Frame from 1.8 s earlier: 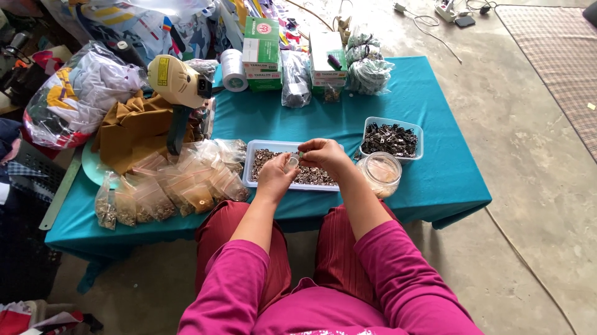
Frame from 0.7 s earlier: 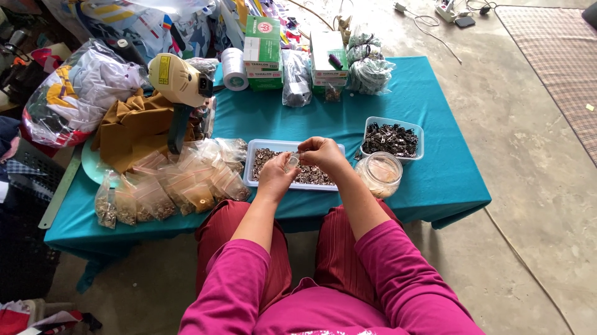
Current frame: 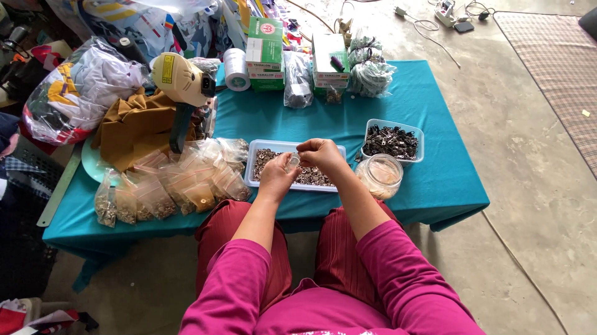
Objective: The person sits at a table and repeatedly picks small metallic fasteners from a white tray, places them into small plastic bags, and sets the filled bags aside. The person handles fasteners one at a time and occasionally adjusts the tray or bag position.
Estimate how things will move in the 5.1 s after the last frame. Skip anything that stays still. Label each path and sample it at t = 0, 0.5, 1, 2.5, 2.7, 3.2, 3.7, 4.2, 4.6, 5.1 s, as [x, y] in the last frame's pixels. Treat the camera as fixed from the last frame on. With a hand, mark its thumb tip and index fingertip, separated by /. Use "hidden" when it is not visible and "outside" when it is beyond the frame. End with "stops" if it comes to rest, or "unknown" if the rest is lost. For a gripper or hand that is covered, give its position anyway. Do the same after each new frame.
small clear zip bag: [293, 163] [292, 163] [293, 164] [295, 161] [297, 160] [289, 164] [251, 120] [245, 140] stops
left hand: [299, 169]/[293, 156] [299, 168]/[293, 156] [298, 169]/[293, 156] [307, 171]/[304, 155] [311, 174]/[307, 165] [295, 170]/[297, 168] [271, 162]/[254, 143] [273, 166]/[260, 148] [276, 169]/[265, 152] [283, 175]/[274, 157]
right hand: [299, 155]/[297, 146] [298, 156]/[295, 146] [301, 155]/[294, 147] [300, 153]/[299, 149] [302, 150]/[301, 146] [297, 158]/[296, 157] [257, 119]/[256, 117] [272, 144]/[268, 139] [367, 154]/[368, 151] [378, 174]/[379, 169]

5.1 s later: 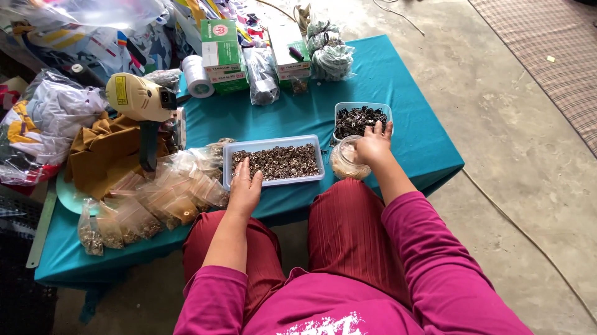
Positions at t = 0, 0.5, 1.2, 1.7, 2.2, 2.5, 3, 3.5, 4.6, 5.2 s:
small clear zip bag: hidden [338, 137] [273, 179] [265, 175] [269, 172] [274, 168] [273, 185] [270, 207] [253, 164] [229, 143]
left hand: [260, 174]/[247, 158] [266, 169]/[258, 151] [274, 172]/[278, 168] [266, 166]/[265, 166] [270, 168]/[268, 169] [280, 167]/[280, 161] [273, 169]/[283, 170] [288, 197]/[293, 187] [257, 156]/[253, 144] [239, 143]/[222, 131]
right hand: [354, 155]/[355, 150] [347, 141]/[346, 137] [278, 167]/[275, 165] [279, 157]/[273, 149] [272, 171]/[270, 168] [278, 165]/[276, 165] [285, 151]/[277, 184] [279, 166]/[280, 202] [261, 142]/[261, 147] [274, 173]/[276, 168]

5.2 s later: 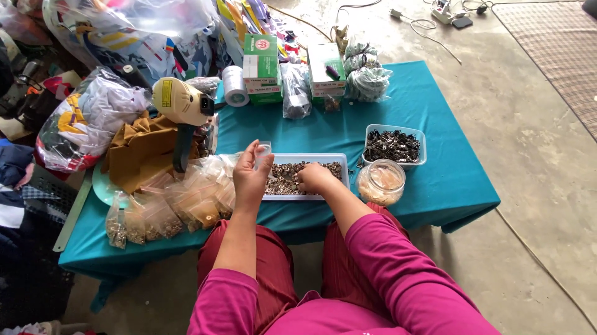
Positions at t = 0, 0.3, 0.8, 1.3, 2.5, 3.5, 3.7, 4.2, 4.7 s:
small clear zip bag: [262, 154] [279, 154] [282, 162] [286, 168] [291, 172] stops
left hand: [272, 155]/[257, 141] [292, 155]/[277, 139] [293, 167]/[280, 150] [293, 173]/[286, 157] [297, 176]/[292, 162] stops
right hand: [299, 188]/[301, 183] [305, 194]/[305, 179] [311, 187]/[304, 185] [311, 164]/[307, 155] [302, 168]/[297, 161] stops

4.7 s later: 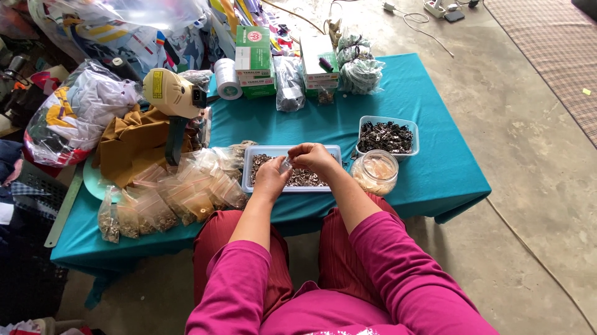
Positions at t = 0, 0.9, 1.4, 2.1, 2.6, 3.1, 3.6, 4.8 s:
right hand: [293, 161]/[288, 151] [292, 164]/[285, 151] [292, 165]/[284, 157] [291, 163]/[282, 157] [292, 158]/[283, 151] [295, 185]/[290, 173] [305, 173]/[300, 171] [290, 161]/[286, 150]

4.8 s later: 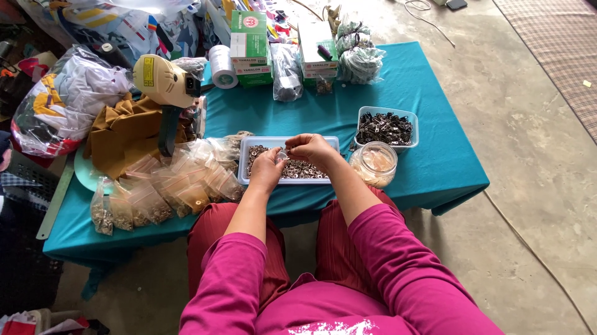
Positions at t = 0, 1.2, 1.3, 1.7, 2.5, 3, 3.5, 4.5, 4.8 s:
left hand: [284, 162]/[280, 150] [285, 162]/[281, 151] [284, 163]/[281, 150] [285, 162]/[282, 150] [287, 163]/[284, 147] [280, 147]/[273, 134] [279, 145]/[271, 135] [285, 160]/[289, 155] [292, 171]/[293, 163]
right hand: [289, 153]/[285, 142] [289, 154]/[282, 142] [290, 155]/[282, 142] [291, 153]/[279, 142] [285, 148]/[275, 141] [296, 137]/[288, 124] [284, 149]/[276, 140] [293, 140]/[291, 140] [286, 160]/[285, 158]

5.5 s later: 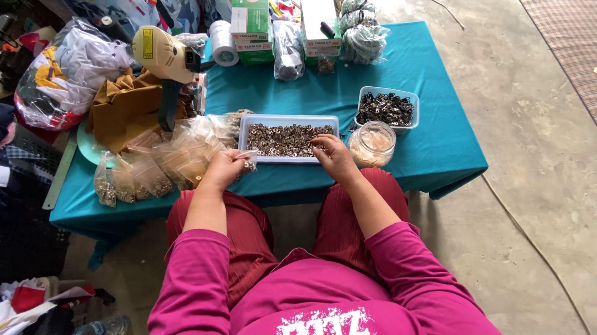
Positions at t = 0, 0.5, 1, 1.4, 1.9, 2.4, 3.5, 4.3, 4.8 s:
small clear zip bag: [247, 161] [244, 168] [247, 169] [231, 165] stops
small clear zip bag: hidden hidden hidden hidden hidden hidden [378, 125] [284, 138] [284, 140]
left hand: [243, 162]/[250, 157] [235, 161]/[239, 160] [247, 165]/[244, 149] [258, 186]/[258, 177] [250, 182]/[252, 169] [259, 190]/[255, 177] [282, 164]/[286, 155] [278, 128]/[280, 129] [284, 139]/[282, 140]
right hand: [314, 149]/[311, 140] [320, 154]/[318, 146] [309, 165]/[307, 146] [311, 161]/[311, 156] [316, 157]/[315, 153] [369, 128]/[367, 126] [390, 120]/[388, 121] [296, 117]/[297, 111] [288, 137]/[282, 128]

